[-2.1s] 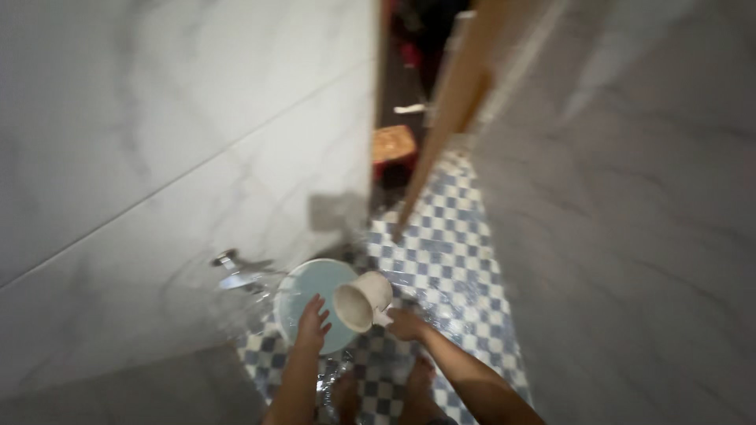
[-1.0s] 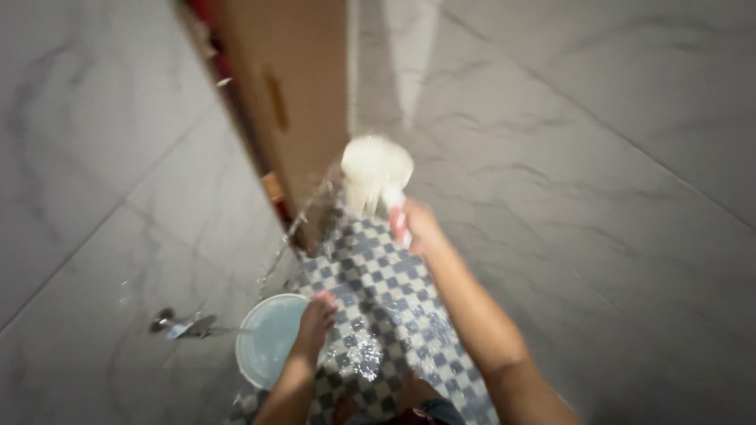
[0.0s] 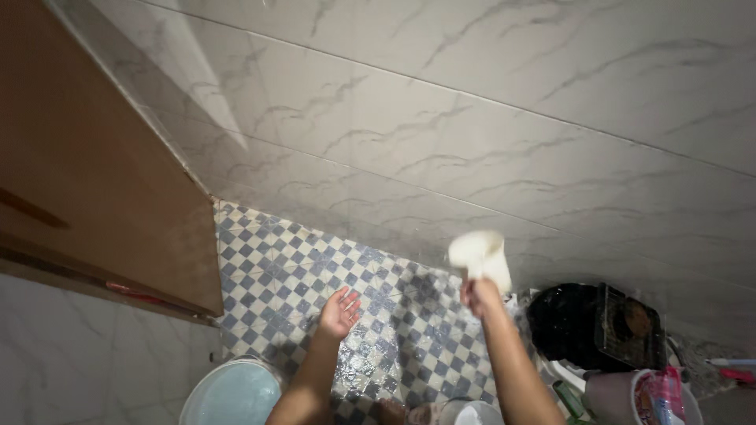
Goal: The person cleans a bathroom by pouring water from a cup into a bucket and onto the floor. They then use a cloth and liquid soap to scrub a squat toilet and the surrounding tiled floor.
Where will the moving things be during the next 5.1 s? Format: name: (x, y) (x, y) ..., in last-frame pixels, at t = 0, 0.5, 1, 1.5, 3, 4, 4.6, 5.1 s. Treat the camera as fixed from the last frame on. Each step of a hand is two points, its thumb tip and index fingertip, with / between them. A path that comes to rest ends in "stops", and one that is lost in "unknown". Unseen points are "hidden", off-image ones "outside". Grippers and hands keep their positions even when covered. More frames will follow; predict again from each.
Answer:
cream plastic water dipper: (481, 259) (299, 286) (228, 399) (248, 410) (596, 325) (407, 286) (236, 407) (235, 415)
left hand: (343, 288)/(349, 283) (241, 303)/(250, 300) outside outside (441, 297)/(444, 294) (299, 318)/(304, 317) outside outside
right hand: (469, 270)/(465, 280) (320, 291)/(316, 301) (261, 392)/(256, 394) (271, 420)/(267, 416) (580, 349)/(573, 353) (396, 305)/(395, 309) (277, 393)/(271, 394) (265, 408)/(263, 403)

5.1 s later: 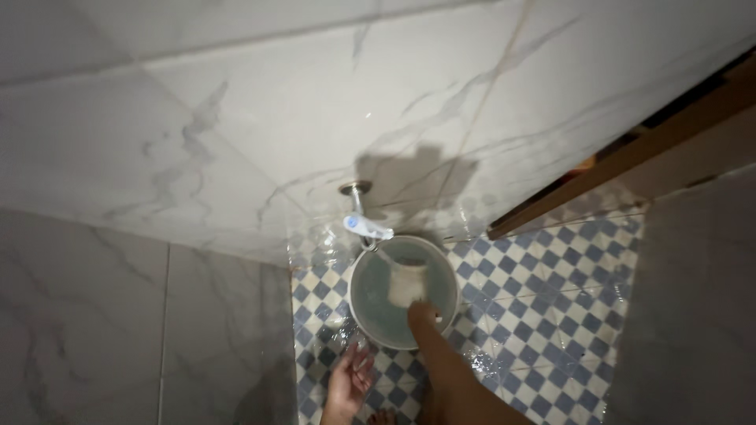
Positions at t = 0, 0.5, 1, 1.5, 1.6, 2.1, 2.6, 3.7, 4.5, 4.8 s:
cream plastic water dipper: (408, 283) (422, 318) (672, 281) outside outside outside (408, 307) (558, 318) (755, 326) (538, 389)
brown door: (656, 153) (656, 153) (656, 153) (656, 153) (656, 153) (656, 153) (656, 153) (656, 153) (699, 73) outside
left hand: (350, 350)/(357, 341) (381, 348)/(385, 346) (555, 357)/(567, 362) (740, 365)/outside (671, 352)/(675, 365) (626, 399)/(627, 405) (387, 332)/(389, 334) (484, 277)/(487, 282) (588, 216)/(569, 185) (598, 320)/(584, 281)
right hand: (413, 318)/(417, 313) (422, 371)/(424, 364) (627, 349)/(637, 331) outside outside outside (425, 340)/(425, 336) (538, 342)/(534, 335) (680, 384)/(696, 373) (555, 393)/(546, 399)

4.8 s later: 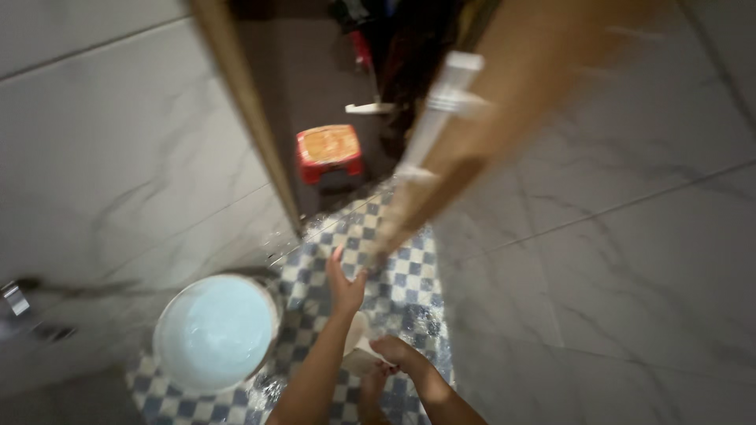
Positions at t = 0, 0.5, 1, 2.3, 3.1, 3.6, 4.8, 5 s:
cream plastic water dipper: (360, 345) (231, 314) (208, 341) (276, 363) (224, 310) (207, 342) (212, 327) (226, 321)
brown door: (514, 100) (465, 190) (465, 190) hidden hidden hidden hidden hidden
left hand: (362, 273)/(340, 249) (198, 399)/(177, 398) outside (259, 382)/(262, 374) outside outside/(282, 417) (295, 414)/(295, 405) (307, 406)/(305, 399)
right hand: (370, 341)/(371, 348) (257, 341)/(258, 336) (242, 350)/(245, 350) (334, 352)/(318, 336) (245, 328)/(237, 323) (246, 317)/(246, 311) (233, 319)/(221, 318) (250, 336)/(239, 334)

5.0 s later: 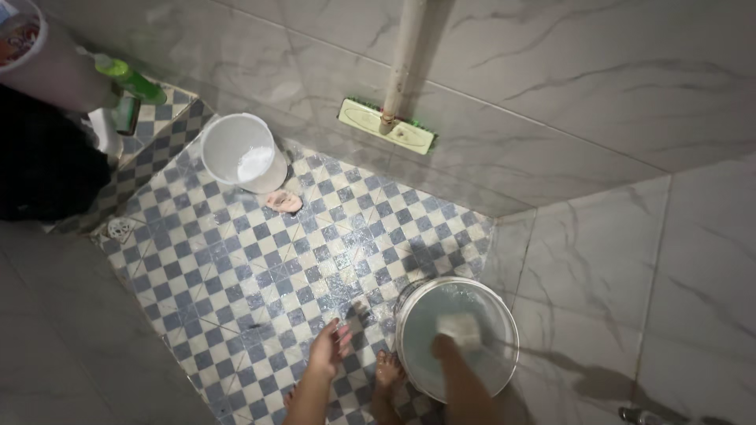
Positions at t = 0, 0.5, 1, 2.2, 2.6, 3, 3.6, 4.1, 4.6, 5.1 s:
cream plastic water dipper: (458, 331) (427, 349) (232, 310) (461, 341) (453, 322) (432, 256) (411, 334) hidden hidden hidden
left hand: (335, 319)/(341, 316) (314, 321)/(320, 319) (207, 322)/(212, 320) (312, 283)/(318, 281) (361, 298)/(365, 297) (365, 229)/(371, 228) (186, 263)/(192, 263) (77, 201)/(90, 202) (43, 138)/(66, 146) outside/(31, 149)
right hand: (429, 334)/(438, 323) (438, 398)/(450, 369) (265, 370)/(274, 360) (424, 335)/(421, 342) (441, 370)/(442, 362) (401, 339)/(409, 327) (408, 306)/(441, 295) (197, 191)/(199, 189) (90, 80)/(104, 87) (51, 61)/(70, 63)

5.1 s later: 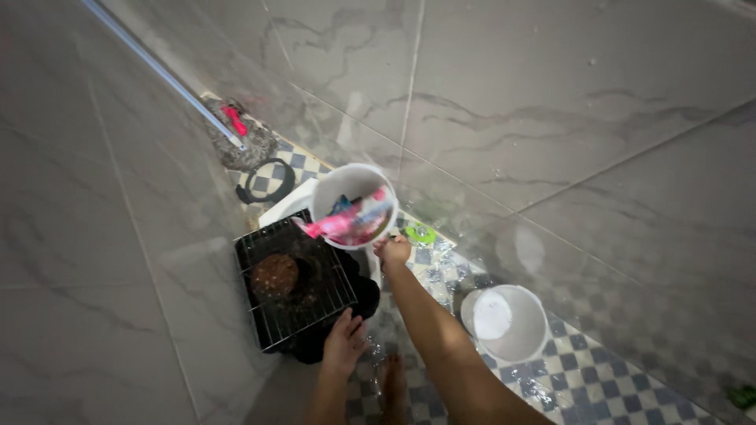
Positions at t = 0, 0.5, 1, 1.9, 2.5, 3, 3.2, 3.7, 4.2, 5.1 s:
white bucket with detergent packets: (354, 207) (360, 226) (499, 319) (503, 319) (510, 326) stops
small green scrub brush: (390, 255) (390, 255) (390, 255) (390, 251) (402, 289) (504, 318) (509, 327) stops
small pale pink cloth: hidden hidden hidden hidden (560, 333) (488, 307) stops
green liquid soap bottle: (419, 234) (419, 234) (419, 234) (419, 234) (419, 234) (419, 234) (419, 234) (419, 234) (406, 240) (537, 364)
left hand: (344, 317)/(348, 312) (366, 325)/(368, 319) (434, 349)/(440, 347) (388, 266)/(379, 245) (413, 311)/(401, 295) (502, 338)/(491, 317) (468, 346)/(453, 331) (376, 327)/(370, 318) (402, 302)/(392, 296) (555, 399)/(535, 347)
right hand: (384, 235)/(390, 232) (388, 249)/(390, 239) (539, 366)/(535, 355) (478, 360)/(482, 337) (545, 345)/(551, 339) (516, 380)/(526, 362) (514, 369)/(521, 352) (422, 275)/(434, 252) (410, 246)/(411, 226) (563, 377)/(587, 367)

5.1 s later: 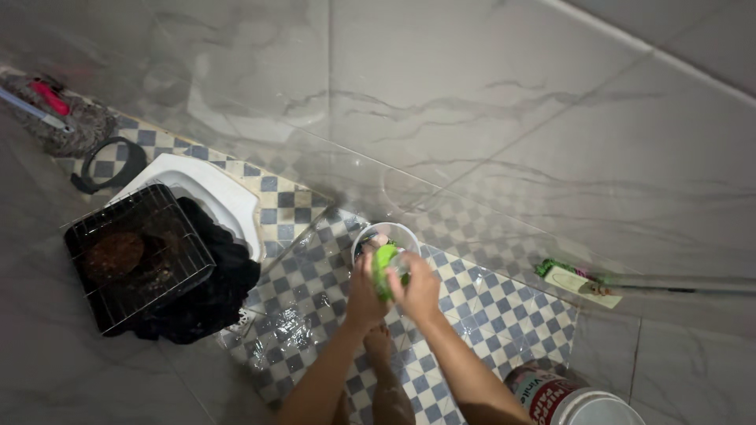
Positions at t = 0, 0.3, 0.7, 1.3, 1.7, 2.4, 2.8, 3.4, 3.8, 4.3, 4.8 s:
green liquid soap bottle: (385, 270) (396, 248) (384, 237) (384, 237) (384, 237) hidden hidden hidden hidden hidden hidden
black tray with wire rack: (138, 257) (138, 257) (138, 257) (159, 253) (281, 260) (387, 255) stops
bundle of black cloth: (201, 289) (201, 289) (201, 289) (201, 289) (201, 289) (201, 289) (201, 289) (187, 271) (206, 302) (401, 364) (654, 375)
left hand: (397, 293)/(370, 251) (372, 292)/(338, 259) (215, 322)/(163, 336) (143, 320)/(129, 310) (283, 329)/(263, 314) (406, 298)/(382, 296) (262, 319)/(235, 324) (158, 348)/(172, 318) (166, 321)/(181, 316) (403, 376)/(389, 357) (667, 397)/(636, 342)
right hand: (389, 268)/(403, 254) (401, 257)/(403, 239) (298, 255)/(302, 239) (220, 269)/(220, 254) (351, 272)/(344, 247) (416, 287)/(429, 258) (356, 281)/(368, 251) (184, 259)/(197, 221) (233, 289)/(232, 288) (435, 361)/(426, 350) (669, 394)/(663, 381)

